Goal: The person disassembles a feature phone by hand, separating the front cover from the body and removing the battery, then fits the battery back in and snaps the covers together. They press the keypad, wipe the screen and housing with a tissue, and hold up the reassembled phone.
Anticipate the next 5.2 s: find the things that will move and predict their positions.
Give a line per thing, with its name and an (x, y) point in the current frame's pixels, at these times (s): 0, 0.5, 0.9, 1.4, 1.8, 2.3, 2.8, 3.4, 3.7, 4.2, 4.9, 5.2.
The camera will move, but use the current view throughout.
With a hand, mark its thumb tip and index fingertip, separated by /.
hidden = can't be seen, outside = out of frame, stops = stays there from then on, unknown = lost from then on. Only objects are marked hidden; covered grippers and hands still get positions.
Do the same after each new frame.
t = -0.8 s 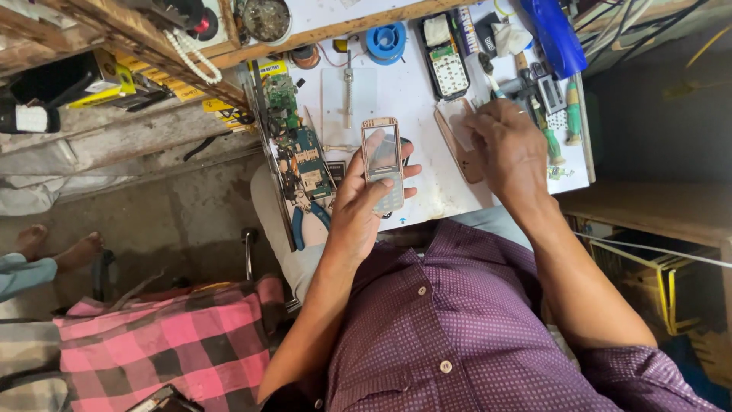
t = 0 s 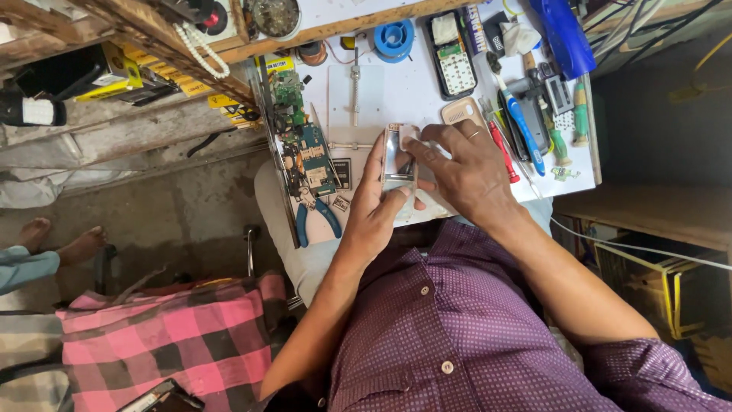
feature phone front cover with keypad: (399, 172) (396, 173) (400, 177) (397, 178) (394, 178) (398, 181) (398, 181) (397, 189) (392, 186) (397, 187) (388, 184) (395, 187)
small white tissue: (409, 137) (409, 167) (407, 139) (402, 140) (421, 148) (414, 161) (421, 171) (405, 169) (405, 158) (418, 177) (413, 153) (407, 159)
left hand: (408, 188)/(389, 130) (404, 191)/(389, 131) (403, 197)/(393, 136) (398, 195)/(388, 133) (395, 197)/(388, 135) (399, 199)/(390, 135) (400, 199)/(393, 136) (397, 206)/(397, 145) (393, 204)/(387, 141) (395, 204)/(390, 142) (390, 204)/(382, 140) (394, 205)/(388, 142)
right hand: (417, 177)/(411, 145) (421, 184)/(405, 166) (419, 177)/(394, 157) (435, 168)/(406, 146) (432, 176)/(416, 163) (431, 173)/(413, 171) (453, 180)/(412, 168) (434, 188)/(399, 166) (437, 185)/(410, 162) (438, 192)/(414, 178) (441, 186)/(406, 167) (440, 182)/(400, 162)

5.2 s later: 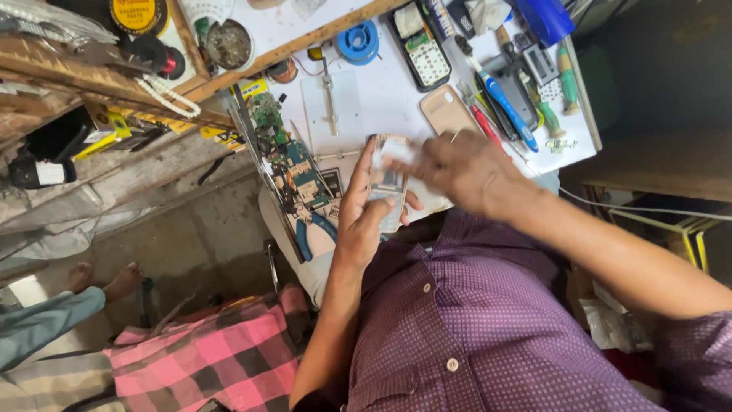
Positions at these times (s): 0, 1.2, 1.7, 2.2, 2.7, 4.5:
feature phone front cover with keypad: (389, 183) (388, 168) (399, 177) (397, 181) stops
small white tissue: (396, 153) (403, 147) (408, 154) (406, 147) (397, 190) hidden
left hand: (391, 201)/(375, 139) (404, 179)/(378, 130) (373, 166)/(395, 129) (372, 170)/(394, 145) (366, 168)/(392, 147) (366, 167)/(399, 146)
right hand: (434, 171)/(388, 158) (411, 137)/(409, 144) (416, 187)/(407, 159) (414, 219)/(392, 177) (417, 221)/(394, 178) unknown

